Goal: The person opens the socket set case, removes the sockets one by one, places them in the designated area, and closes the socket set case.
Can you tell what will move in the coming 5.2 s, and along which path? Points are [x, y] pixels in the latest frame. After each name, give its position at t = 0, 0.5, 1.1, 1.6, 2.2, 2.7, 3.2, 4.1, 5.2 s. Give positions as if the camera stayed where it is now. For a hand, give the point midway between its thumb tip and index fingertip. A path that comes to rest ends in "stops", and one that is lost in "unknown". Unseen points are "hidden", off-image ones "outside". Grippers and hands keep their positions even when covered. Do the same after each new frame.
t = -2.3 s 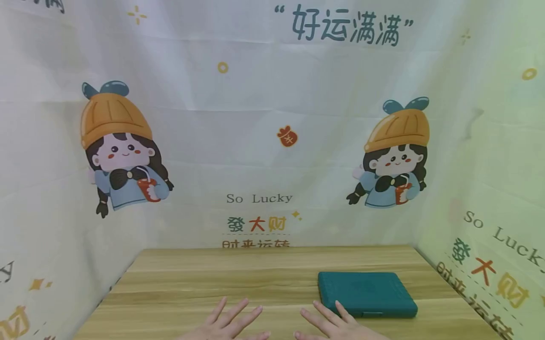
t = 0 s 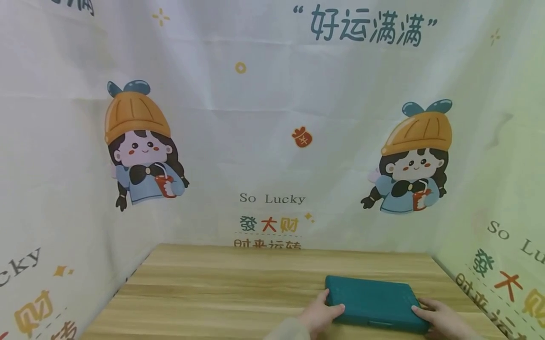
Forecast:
teal socket set case: [375, 301] [359, 306] [328, 307] [300, 306] [285, 306] stops
left hand: [327, 291] [309, 292] [281, 295] [255, 296] [241, 296] [248, 293] [269, 300] stops
right hand: [396, 295] [384, 298] [355, 296] [330, 293] [316, 292] [316, 293] [317, 295] [276, 320] [278, 318]

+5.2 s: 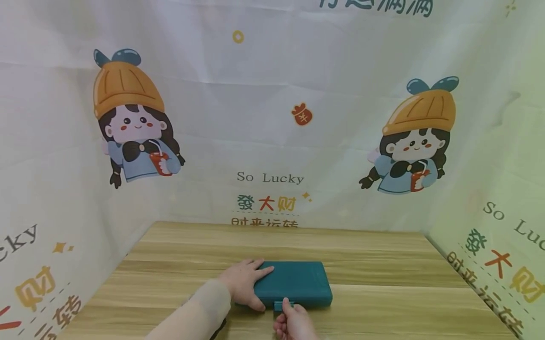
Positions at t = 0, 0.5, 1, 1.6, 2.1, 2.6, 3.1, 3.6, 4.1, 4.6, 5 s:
right hand: [276, 295] [275, 296] [276, 295] [287, 296] [292, 280] [292, 282] [295, 274] [294, 259] [293, 249] [294, 237] [294, 230]

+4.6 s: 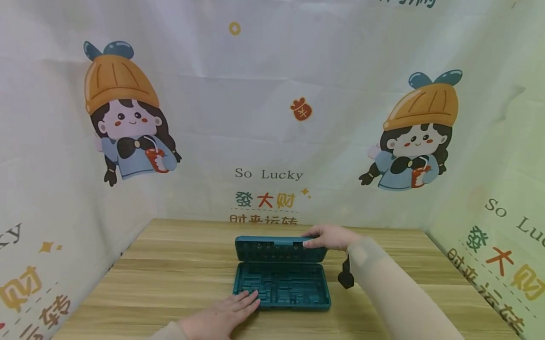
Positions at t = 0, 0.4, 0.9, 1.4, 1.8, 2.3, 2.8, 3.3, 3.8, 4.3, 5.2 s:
right hand: [293, 235] [293, 228] [308, 219] [306, 221] [310, 230] [309, 239] [309, 243] [308, 247] [305, 267] [305, 281] [307, 281]

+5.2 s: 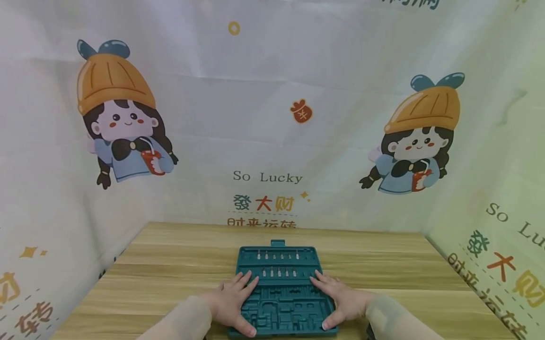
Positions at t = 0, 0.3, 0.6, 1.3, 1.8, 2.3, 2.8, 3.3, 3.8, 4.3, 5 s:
small metal bit socket: [297, 256] [297, 256] [297, 256] [298, 258] [295, 256] [294, 256] [293, 255] [294, 256] [296, 250] [311, 244] [327, 258]
right hand: [307, 286] [306, 287] [299, 265] [288, 251] [285, 250] [285, 250] [286, 251] [285, 252] [287, 248] [301, 242] [317, 253]

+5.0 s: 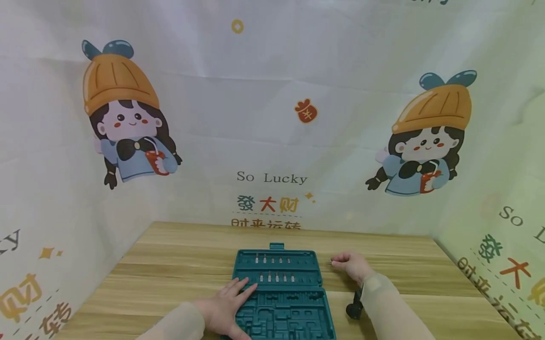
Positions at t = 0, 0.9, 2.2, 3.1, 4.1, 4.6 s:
right hand: [321, 255] [324, 262] [294, 240] [281, 254] stops

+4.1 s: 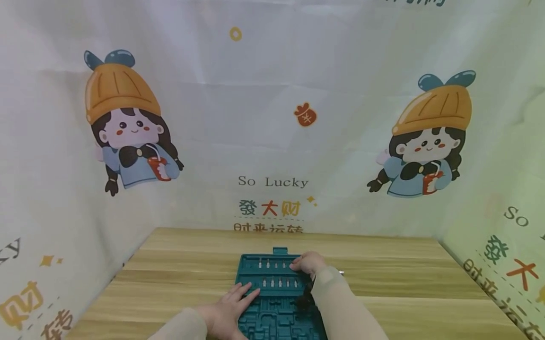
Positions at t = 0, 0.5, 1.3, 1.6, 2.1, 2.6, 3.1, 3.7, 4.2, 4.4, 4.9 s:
small metal bit socket: [291, 265] [291, 265] [296, 255] [306, 253] [328, 256] [338, 269] [340, 276] stops
right hand: [283, 258] [283, 257] [288, 249] [297, 249] [319, 252] [328, 262] [329, 268] [330, 270] [329, 265] [323, 256] [288, 250]

